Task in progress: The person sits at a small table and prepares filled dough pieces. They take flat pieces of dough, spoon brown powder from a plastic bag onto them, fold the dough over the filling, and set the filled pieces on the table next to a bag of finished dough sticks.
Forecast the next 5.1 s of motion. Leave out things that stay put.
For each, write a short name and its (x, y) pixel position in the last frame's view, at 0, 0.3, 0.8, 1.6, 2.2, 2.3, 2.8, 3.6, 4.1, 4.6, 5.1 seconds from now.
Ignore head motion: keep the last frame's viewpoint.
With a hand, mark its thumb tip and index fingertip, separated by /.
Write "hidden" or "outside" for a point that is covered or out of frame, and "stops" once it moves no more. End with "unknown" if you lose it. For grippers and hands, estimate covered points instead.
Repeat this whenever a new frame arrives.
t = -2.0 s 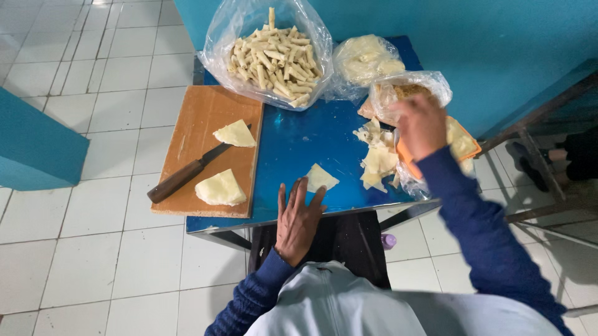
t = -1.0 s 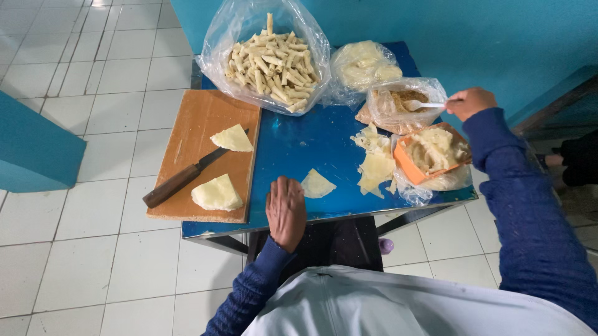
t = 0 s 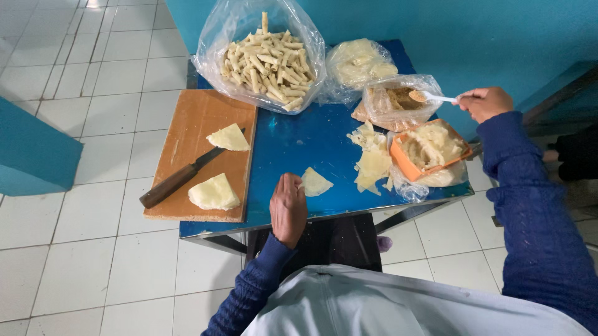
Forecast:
white plastic spoon: (434, 97) (430, 99) (349, 152) (335, 176) hidden hidden hidden hidden hidden hidden hidden
thin dough wrapper: (316, 182) (316, 182) (316, 182) (317, 182) (317, 181) (317, 181) (314, 180) (313, 177) (311, 175) (310, 174) (307, 167)
left hand: (298, 188)/(297, 184) (299, 189)/(296, 182) (302, 187)/(294, 179) (308, 189)/(302, 176) (306, 185)/(306, 176) (307, 187)/(308, 178) (308, 188)/(311, 183) (312, 184)/(309, 184) (308, 180)/(306, 180) (308, 179)/(306, 172) (301, 163)/(301, 162)
right hand: (457, 99)/(455, 103) (455, 101)/(452, 102) (375, 150)/(371, 148) (365, 181)/(362, 178) (346, 183)/(342, 174) (336, 188)/(337, 182) (327, 190)/(322, 180) (318, 185)/(320, 180) (315, 182)/(317, 177) (322, 177)/(317, 169) (323, 173)/(313, 161)

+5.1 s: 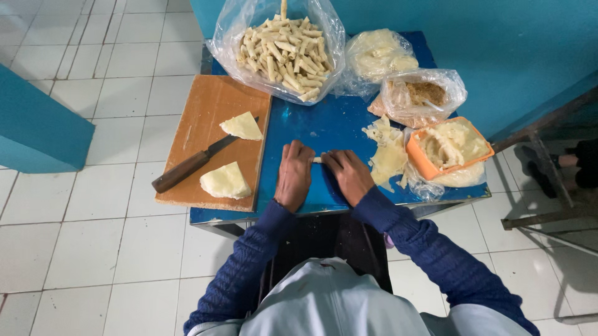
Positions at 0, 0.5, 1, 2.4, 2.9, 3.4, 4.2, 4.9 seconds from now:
thin dough wrapper: (318, 160) (319, 162) (322, 172) (335, 183) (327, 175) (330, 178) (321, 181) (329, 180)
left hand: (312, 155)/(312, 155) (312, 165)/(309, 152) (316, 170)/(318, 166) (329, 185)/(331, 178) (325, 178)/(317, 172) (329, 181)/(320, 174) (320, 177)/(324, 168) (328, 178)/(325, 171)
right hand: (334, 167)/(324, 154) (329, 163)/(326, 154) (331, 175)/(328, 167) (351, 175)/(349, 179) (344, 184)/(343, 178) (336, 183)/(340, 175) (362, 166)/(362, 163) (429, 166)/(426, 147)

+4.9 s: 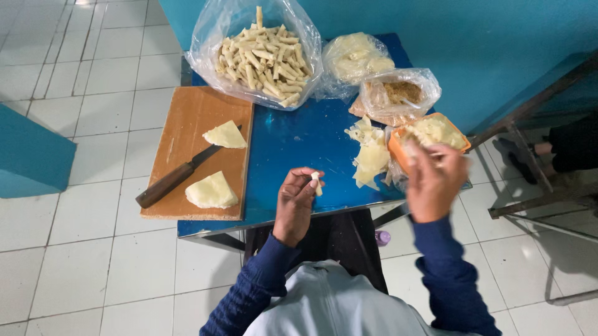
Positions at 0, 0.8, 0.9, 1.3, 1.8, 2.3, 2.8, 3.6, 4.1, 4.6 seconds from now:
thin dough wrapper: (317, 183) (326, 183) (327, 184) (331, 186) (329, 186) (327, 185) (302, 171) hidden hidden hidden
stack of dough wrappers: (211, 191) (211, 191) (211, 191) (211, 191) (211, 191) (211, 191) (211, 191) (213, 191) (219, 190) (257, 180)
left hand: (315, 181)/(312, 174) (323, 181)/(321, 173) (323, 181)/(321, 174) (328, 186)/(323, 177) (326, 185)/(321, 176) (324, 185)/(313, 173) (293, 185)/(284, 175) (203, 196)/(200, 186) (222, 194)/(197, 176) (261, 187)/(250, 174)
right hand: (412, 162)/(408, 144) (403, 161)/(406, 154) (402, 161)/(405, 156) (343, 192)/(334, 178) (354, 196)/(341, 182) (350, 200)/(347, 167) (311, 173)/(319, 131) (216, 202)/(205, 163) (228, 185)/(220, 147) (269, 191)/(270, 144)

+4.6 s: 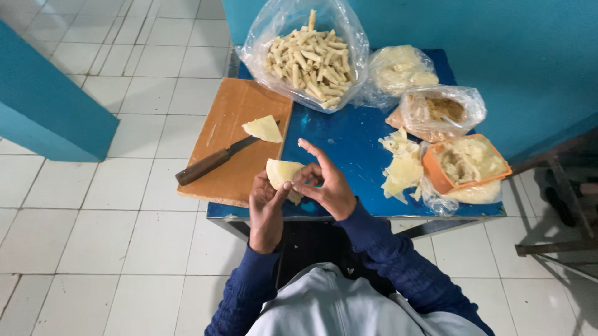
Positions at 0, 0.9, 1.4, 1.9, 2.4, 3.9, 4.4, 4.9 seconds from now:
stack of dough wrappers: (284, 175) (257, 172) (252, 177) stops
thin dough wrapper: hidden (332, 185) (331, 183) (337, 182) (358, 156) (356, 175) stops
left hand: (287, 183)/(278, 169) (256, 172)/(243, 155) (313, 194)/(316, 183) (334, 203)/(334, 188) (323, 202)/(328, 191) (354, 202)/(349, 178) (355, 206)/(354, 184) (355, 206)/(353, 184)
right hand: (294, 188)/(302, 143) (344, 197)/(342, 164) (336, 189)/(340, 155) (343, 182)/(349, 151) (374, 152)/(382, 129) (392, 171)/(371, 158) (471, 191)/(455, 180) (485, 192)/(463, 190)

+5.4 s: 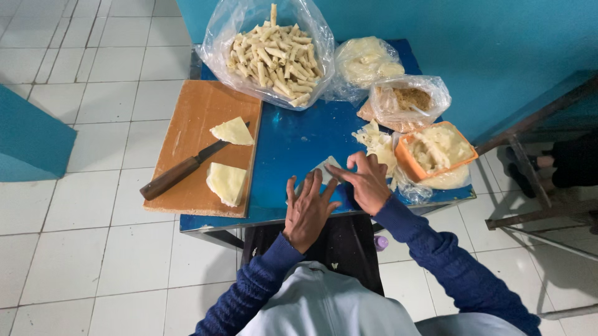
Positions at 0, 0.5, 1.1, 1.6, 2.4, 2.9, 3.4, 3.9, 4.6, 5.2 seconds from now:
white plastic spoon: hidden hidden hidden hidden (419, 104) (430, 102) (349, 164) (344, 176) (418, 101) (418, 101)
left hand: (339, 203)/(334, 176) (340, 204)/(335, 177) (340, 204)/(334, 178) (337, 203)/(336, 177) (312, 180)/(306, 173) (312, 176)/(312, 167) (314, 175)/(312, 163) (317, 174)/(317, 161) (319, 176)/(320, 163) (318, 175)/(324, 168)
right hand: (360, 180)/(329, 167) (358, 170)/(327, 162) (364, 164)/(335, 148) (398, 113)/(381, 107) (438, 100)/(433, 103) (455, 107)/(450, 107) (373, 167)/(370, 165) (370, 186)/(361, 177) (353, 182)/(349, 172) (334, 184)/(337, 169)

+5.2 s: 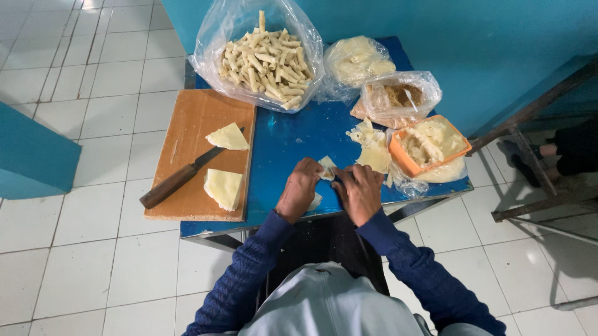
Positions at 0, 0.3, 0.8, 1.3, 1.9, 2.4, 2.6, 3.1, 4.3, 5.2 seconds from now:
thin dough wrapper: (327, 169) (326, 168) (327, 165) (327, 164) (326, 162) (325, 155) (326, 153) (319, 151) hidden hidden
thin dough wrapper: (315, 201) (315, 201) (315, 201) (315, 201) (315, 201) (315, 201) (315, 201) (307, 197) (312, 187) (312, 187)
left hand: (316, 176)/(321, 168) (321, 180)/(322, 172) (320, 167)/(321, 167) (323, 172)/(320, 167) (319, 167)/(319, 161) (309, 164)/(309, 156) (299, 188)/(289, 179) (296, 194)/(292, 192) (306, 191)/(299, 169) (304, 191)/(292, 168)
right hand: (333, 183)/(335, 169) (332, 174)/(334, 172) (332, 172)/(329, 167) (329, 172)/(331, 170) (336, 168)/(333, 161) (344, 167)/(331, 151) (337, 162)/(329, 146) (329, 156)/(323, 147) (440, 171)/(422, 168) (336, 184)/(311, 171)

